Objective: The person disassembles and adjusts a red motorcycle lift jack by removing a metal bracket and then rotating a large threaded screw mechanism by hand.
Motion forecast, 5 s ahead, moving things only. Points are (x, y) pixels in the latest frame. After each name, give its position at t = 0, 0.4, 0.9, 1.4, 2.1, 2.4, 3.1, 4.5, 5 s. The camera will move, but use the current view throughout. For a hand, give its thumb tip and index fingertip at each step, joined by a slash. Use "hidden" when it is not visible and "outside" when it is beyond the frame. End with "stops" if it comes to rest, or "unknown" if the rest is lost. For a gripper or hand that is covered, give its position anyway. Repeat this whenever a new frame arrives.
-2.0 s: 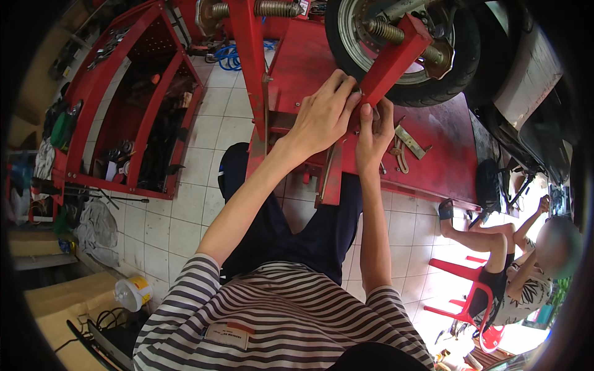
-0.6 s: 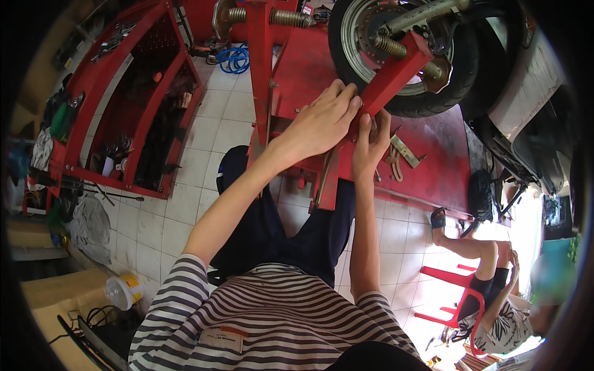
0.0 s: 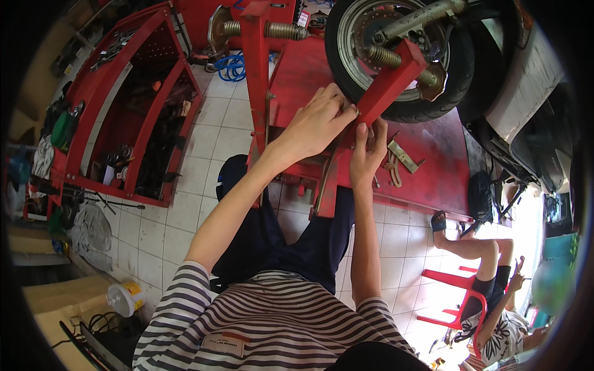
curved brass-colored metal bracket: (324, 176) (324, 176) (324, 176) (324, 176) (333, 173) (330, 174) (328, 176) (348, 71) (400, 16)
long silver bolt: hidden (352, 112) (352, 112) (352, 112) (352, 112) (352, 112) (353, 112) (393, 140) (464, 37)
small metal nut: (355, 109) (356, 128) (357, 151) (357, 173) stops
left hand: (351, 111)/(343, 113) (341, 108)/(330, 110) (347, 198)/(341, 185) (332, 138)/(327, 129) (348, 118)/(343, 113) (347, 117)/(341, 113) (348, 118)/(341, 116) (275, 26)/(283, 21) outside/(268, 6)
right hand: (358, 123)/(367, 111) (353, 128)/(371, 111) (349, 194)/(354, 184) (367, 160)/(367, 153) (372, 112)/(365, 116) (372, 112)/(363, 118) (370, 112)/(362, 115) (409, 132)/(384, 142) (481, 35)/(465, 23)

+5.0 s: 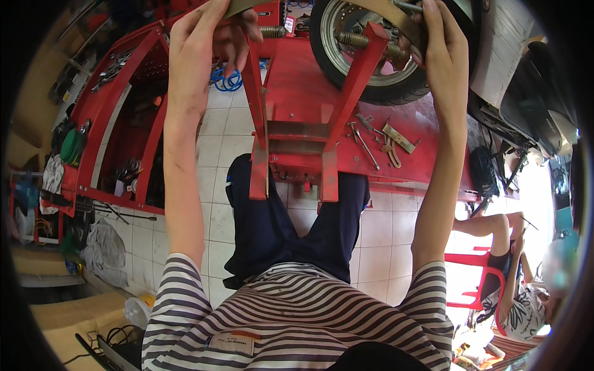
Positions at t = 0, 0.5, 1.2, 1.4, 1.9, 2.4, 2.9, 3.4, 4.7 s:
curved brass-colored metal bracket: (348, 3) (335, 26) (363, 160) (352, 188) (366, 186) (384, 139) (381, 139) (385, 141) (385, 141)
long silver bolt: (408, 6) (401, 30) (408, 151) (391, 178) (403, 187) (413, 139) hidden hidden hidden
left hand: outside/(252, 14) (250, 18)/(271, 63) (314, 154)/(327, 179) (310, 184)/(323, 206) (341, 185)/(344, 183) (363, 150)/(357, 128) (362, 156)/(361, 133) (363, 194)/(364, 177) (250, 89)/(261, 81)
right hand: (430, 3)/outside (415, 29)/(415, 38) (417, 154)/(414, 159) (399, 181)/(395, 186) (410, 188)/(402, 194) (417, 141)/(414, 145) (403, 145)/(406, 143) (413, 144)/(416, 143) (271, 90)/(273, 94)

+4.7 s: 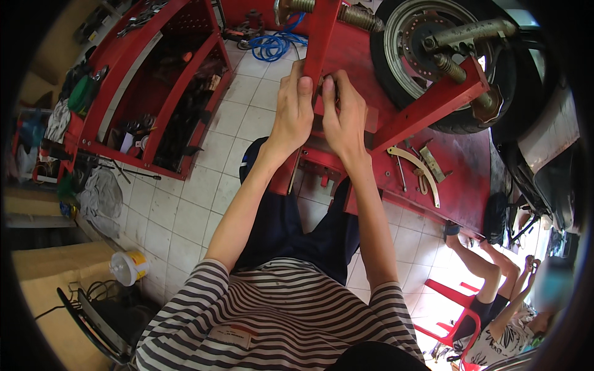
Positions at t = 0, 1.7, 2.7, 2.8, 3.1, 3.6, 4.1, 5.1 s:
silver ring wrench: (401, 172) (403, 185) (344, 142) (341, 140) (348, 140) (342, 130) (328, 123) (319, 116)
left hand: (305, 75)/(316, 67) (398, 172)/(401, 168) (345, 151)/(338, 148) (341, 148)/(334, 146) (345, 157)/(345, 132) (302, 75)/(309, 59) (310, 78)/(314, 60) (308, 78)/(314, 61)
right hand: (327, 82)/(326, 86) (401, 186)/(408, 184) (320, 195)/(341, 174) (317, 195)/(334, 174) (321, 183)/(328, 174) (331, 164)/(335, 161) (313, 155)/(318, 151) (308, 146)/(310, 134)

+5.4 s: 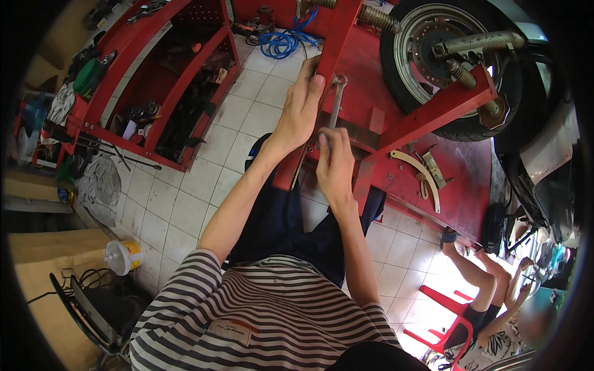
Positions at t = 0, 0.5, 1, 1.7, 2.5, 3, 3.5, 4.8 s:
silver ring wrench: (334, 113) (359, 121) (359, 115) (369, 101) (349, 109) (336, 113) (348, 116) (364, 115)
right hand: (323, 138)/(321, 132) (364, 146)/(368, 140) (367, 129)/(379, 113) (385, 76)/(388, 62) (353, 114)/(374, 102) (325, 137)/(336, 119) (335, 136)/(341, 126) (377, 127)/(398, 119)

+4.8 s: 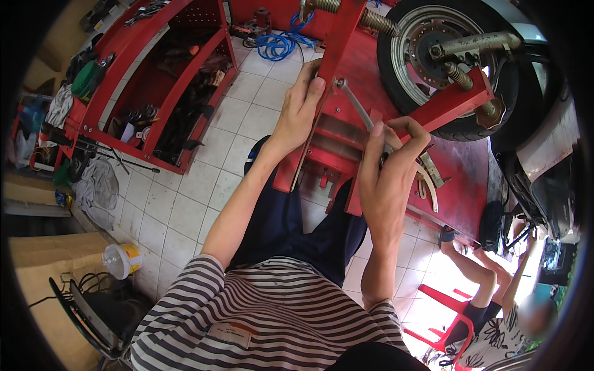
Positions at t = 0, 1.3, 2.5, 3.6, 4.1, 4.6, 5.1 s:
silver ring wrench: (365, 117) (329, 126) (358, 165) (408, 190) stops
left hand: (322, 76)/(326, 62) (322, 86)/(321, 70) (311, 89)/(290, 65) (391, 177)/(400, 171) (358, 180)/(358, 164) (322, 82)/(321, 65) (325, 86)/(323, 67)
right hand: (377, 128)/(397, 121) (305, 151)/(316, 155) (368, 190)/(366, 180) (413, 198)/(417, 197) (409, 199)/(416, 197) (349, 85)/(340, 90) (347, 82)/(349, 79)

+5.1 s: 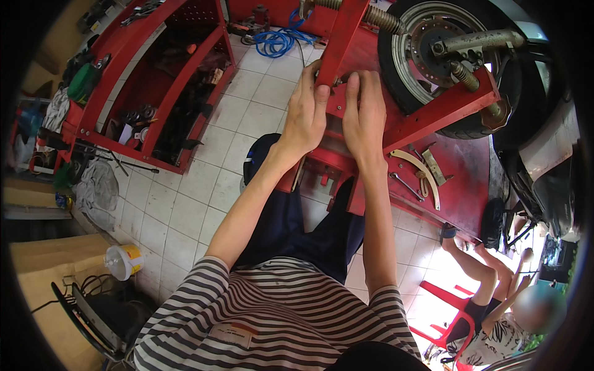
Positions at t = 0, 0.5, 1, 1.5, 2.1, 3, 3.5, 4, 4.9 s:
right hand: (348, 80)/(351, 77) (354, 81)/(355, 78) (342, 83)/(348, 77) (338, 83)/(347, 75) (336, 83)/(347, 77) (349, 81)/(349, 88) (338, 84)/(348, 83) (340, 84)/(348, 81) (344, 81)/(344, 84)

